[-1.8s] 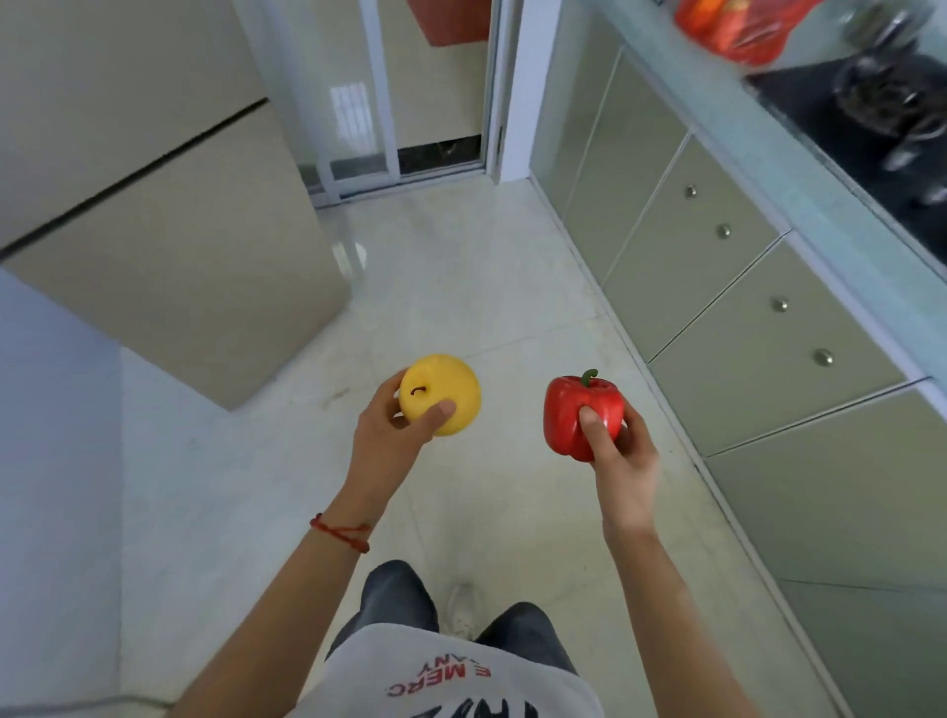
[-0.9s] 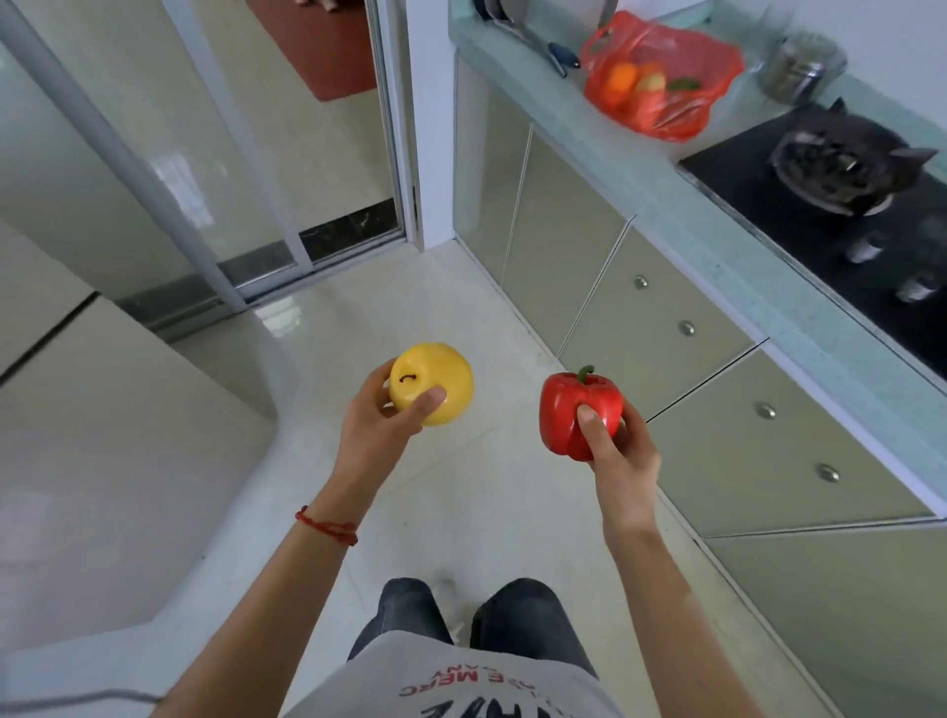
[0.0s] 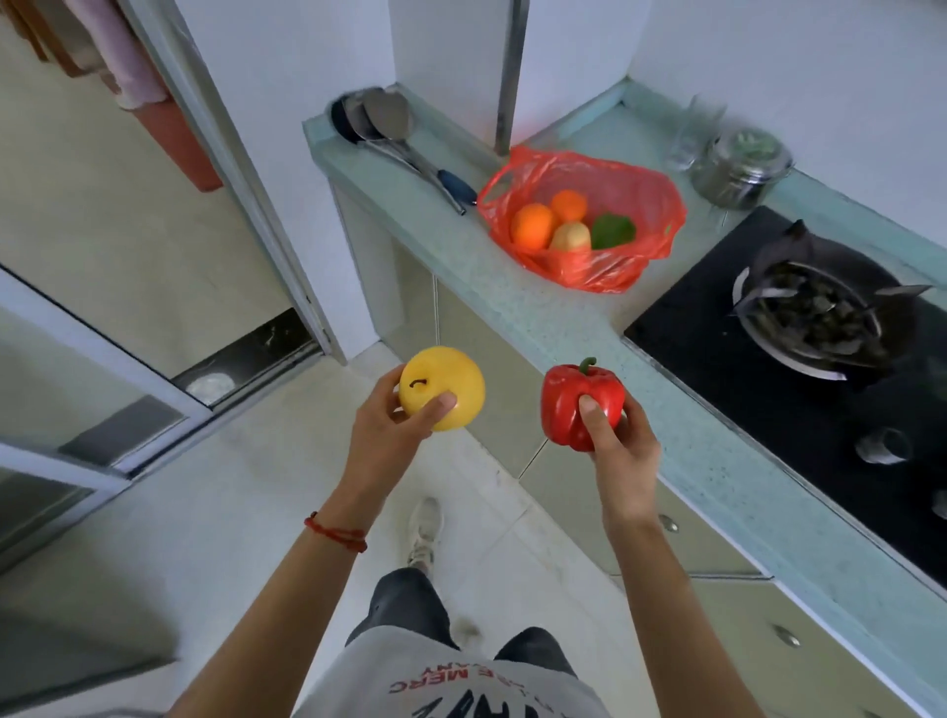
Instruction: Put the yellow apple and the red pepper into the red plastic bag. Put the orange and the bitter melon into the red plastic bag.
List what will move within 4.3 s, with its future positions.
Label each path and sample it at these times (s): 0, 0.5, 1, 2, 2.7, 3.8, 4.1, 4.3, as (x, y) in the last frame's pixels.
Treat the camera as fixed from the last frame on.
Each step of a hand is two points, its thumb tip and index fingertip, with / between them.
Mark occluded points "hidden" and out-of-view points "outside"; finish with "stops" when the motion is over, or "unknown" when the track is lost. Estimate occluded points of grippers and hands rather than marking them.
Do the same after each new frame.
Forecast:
yellow apple: (442, 388) (514, 229) (570, 201) (572, 187) (558, 171) (558, 171) hidden hidden
red bell pepper: (582, 404) (605, 281) (623, 234) (621, 217) (600, 194) (600, 194) (600, 194) hidden
left hand: (451, 396)/(427, 362) (525, 201)/(511, 191) (592, 181)/(575, 165) (593, 151)/(575, 148) (560, 146)/(557, 152) (599, 373)/(632, 357) (617, 461)/(668, 457) (612, 525)/(677, 536)
right hand: (579, 397)/(599, 374) (596, 236)/(618, 227) (615, 184)/(657, 180) (608, 175)/(647, 165) (593, 174)/(629, 175) (611, 457)/(665, 485) (596, 553)/(637, 608) (569, 607)/(590, 675)

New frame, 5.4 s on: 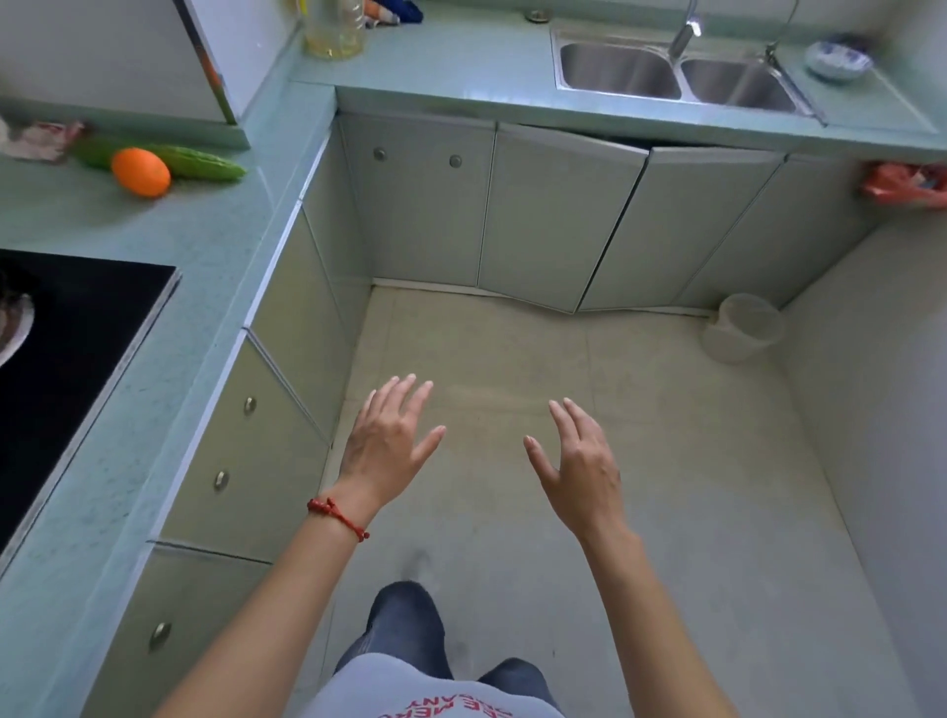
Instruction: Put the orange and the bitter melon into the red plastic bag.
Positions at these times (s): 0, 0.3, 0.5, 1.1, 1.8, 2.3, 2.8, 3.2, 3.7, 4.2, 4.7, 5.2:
orange: (141, 172) (141, 172) (141, 172) (141, 172) (141, 172) (141, 172) (136, 165) (126, 162) (124, 191) (97, 258) (116, 501) outside
green bitter melon: (163, 160) (163, 160) (163, 160) (163, 160) (163, 160) (163, 160) (163, 160) (160, 154) (157, 158) (88, 183) (47, 418) outside
left hand: (442, 424)/(421, 391) (438, 297)/(418, 279) (423, 246)/(406, 240) (377, 153)/(352, 154) (239, 157)/(203, 176) (153, 147)/(114, 163) (148, 155)/(105, 169) (127, 133)/(112, 178) (124, 174)/(105, 205) (91, 243)/(74, 286) (104, 474)/(103, 554) outside
right hand: (528, 436)/(554, 407) (509, 307)/(529, 296) (490, 247)/(510, 238) (428, 151)/(432, 131) (268, 136)/(253, 122) (195, 134)/(183, 120) (168, 141)/(163, 133) (160, 151)/(158, 144) (155, 152)/(160, 155) (100, 176)/(88, 180) (73, 404)/(45, 411) outside

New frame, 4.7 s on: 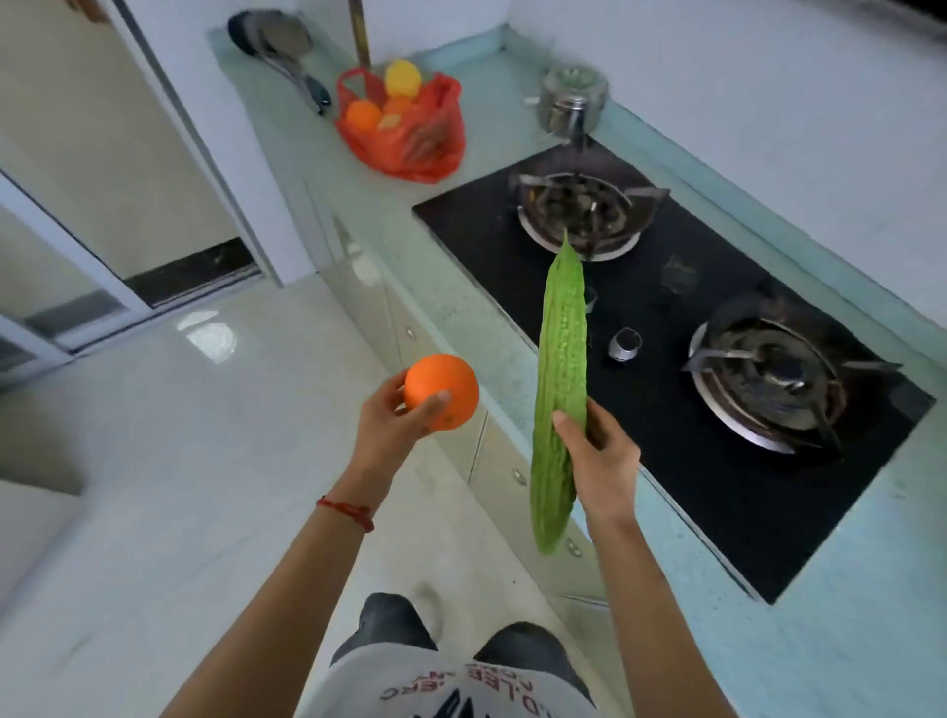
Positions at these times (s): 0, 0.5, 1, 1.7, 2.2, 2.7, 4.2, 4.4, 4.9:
orange: (441, 392) (278, 324) (251, 201) (292, 95) (370, 54) (403, 73) (391, 60) stops
green bitter melon: (559, 394) (382, 294) (334, 175) (386, 110) (442, 104) (461, 112) (373, 76) (378, 83) (383, 86)
left hand: (452, 395)/(426, 371) (281, 315)/(260, 315) (251, 197)/(231, 197) (296, 97)/(296, 96) (382, 60)/(382, 62) (413, 86)/(416, 79) (334, 43)/(342, 47) (331, 42)/(339, 47) (337, 47)/(345, 52)
right hand: (556, 413)/(560, 395) (373, 300)/(377, 290) (326, 170)/(329, 162) (364, 103)/(382, 103) (433, 99)/(429, 84) (451, 100)/(457, 92) (352, 58)/(381, 61) (354, 67)/(389, 72) (359, 67)/(396, 76)

